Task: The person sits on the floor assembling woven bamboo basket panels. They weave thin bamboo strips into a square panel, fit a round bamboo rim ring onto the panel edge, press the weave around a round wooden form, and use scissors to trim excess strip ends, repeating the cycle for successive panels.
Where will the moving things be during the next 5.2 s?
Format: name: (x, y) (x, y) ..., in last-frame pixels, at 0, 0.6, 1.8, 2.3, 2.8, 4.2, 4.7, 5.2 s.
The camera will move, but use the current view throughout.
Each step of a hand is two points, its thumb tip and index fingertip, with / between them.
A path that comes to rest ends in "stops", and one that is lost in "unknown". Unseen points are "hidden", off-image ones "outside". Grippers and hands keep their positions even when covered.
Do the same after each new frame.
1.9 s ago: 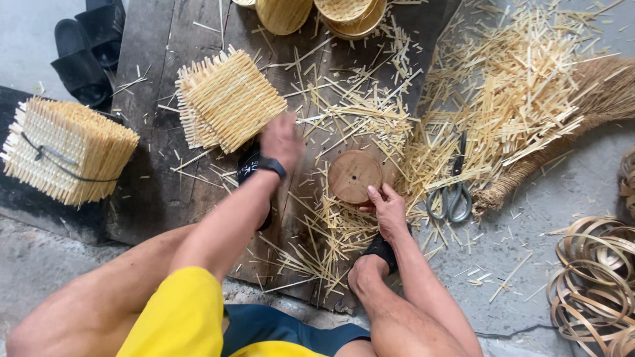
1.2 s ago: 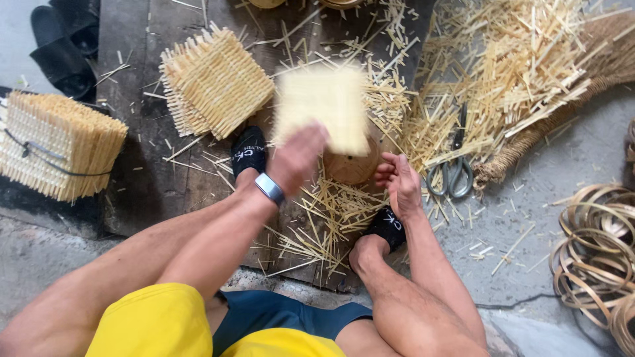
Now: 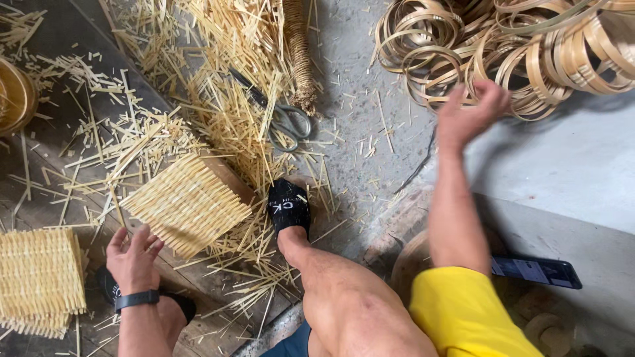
single bamboo rim ring: hidden hidden hidden (402, 101) (316, 121) (181, 240) (71, 189) (141, 202)
small bunch of bamboo rings: (435, 77) (430, 80) (388, 140) (346, 132) stops
left hand: (145, 226)/(124, 224) (111, 254)/(85, 257) (95, 269)/(78, 268) (85, 249)/(68, 245) (218, 172)/(220, 152) (10, 174)/(96, 219) outside/(22, 203) (65, 178)/(81, 201)
right hand: (462, 84)/(480, 78) (439, 61)/(454, 61) (375, 153)/(372, 140) (403, 113)/(405, 108) (359, 72)/(339, 85) (91, 220)/(93, 209) (89, 124)/(91, 156) (120, 142)/(164, 162)

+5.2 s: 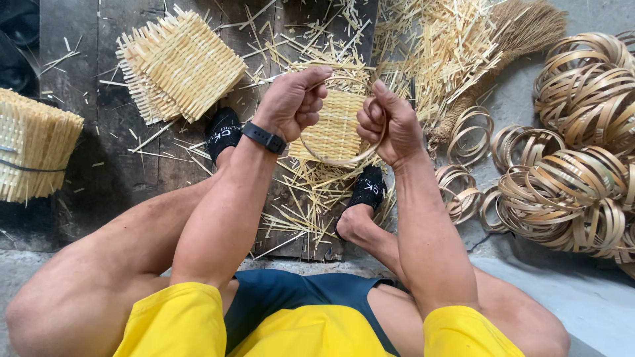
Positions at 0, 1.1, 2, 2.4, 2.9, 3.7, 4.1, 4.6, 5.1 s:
square woven bamboo panel: (332, 126) (332, 126) (332, 126) (332, 126) (335, 128) (334, 129) (352, 116) (324, 115) (338, 115)
single bamboo rim ring: (342, 120) (324, 133) (327, 133) (325, 135) (331, 137) (331, 136) (346, 116) (315, 119) (330, 120)
round wooden form: hidden hidden hidden hidden hidden hidden hidden (316, 121) (331, 121)
left hand: (325, 70)/(315, 88) (301, 118)/(300, 113) (307, 117)/(304, 112) (309, 122)/(306, 114) (349, 102)/(348, 99) (351, 101)/(345, 102) (346, 118)/(345, 112) (338, 142)/(326, 105) (351, 131)/(358, 117)
right hand: (383, 83)/(383, 113) (347, 125)/(351, 119) (347, 122)/(350, 120) (345, 128)/(347, 125) (317, 147)/(315, 161) (341, 118)/(347, 128) (454, 137)/(470, 130) (391, 150)/(411, 134) (395, 149)/(390, 158)

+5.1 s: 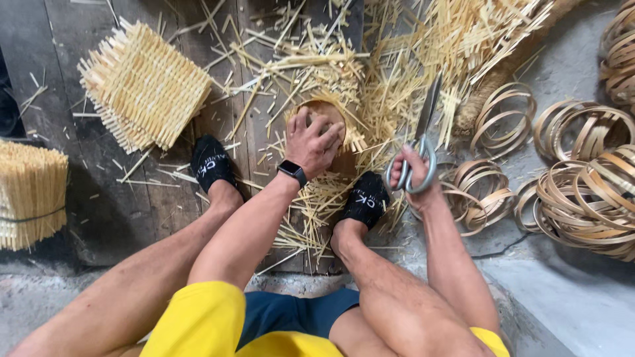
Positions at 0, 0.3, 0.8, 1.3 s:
large grey-handled scissors: (421, 144) (430, 164) (389, 155) (388, 140)
left hand: (346, 132)/(352, 116) (341, 144)/(327, 115) (339, 145)/(333, 116) (344, 151)/(347, 122)
right hand: (405, 146)/(399, 156) (388, 175)/(386, 170) (382, 169)/(405, 168) (388, 145)/(413, 143)

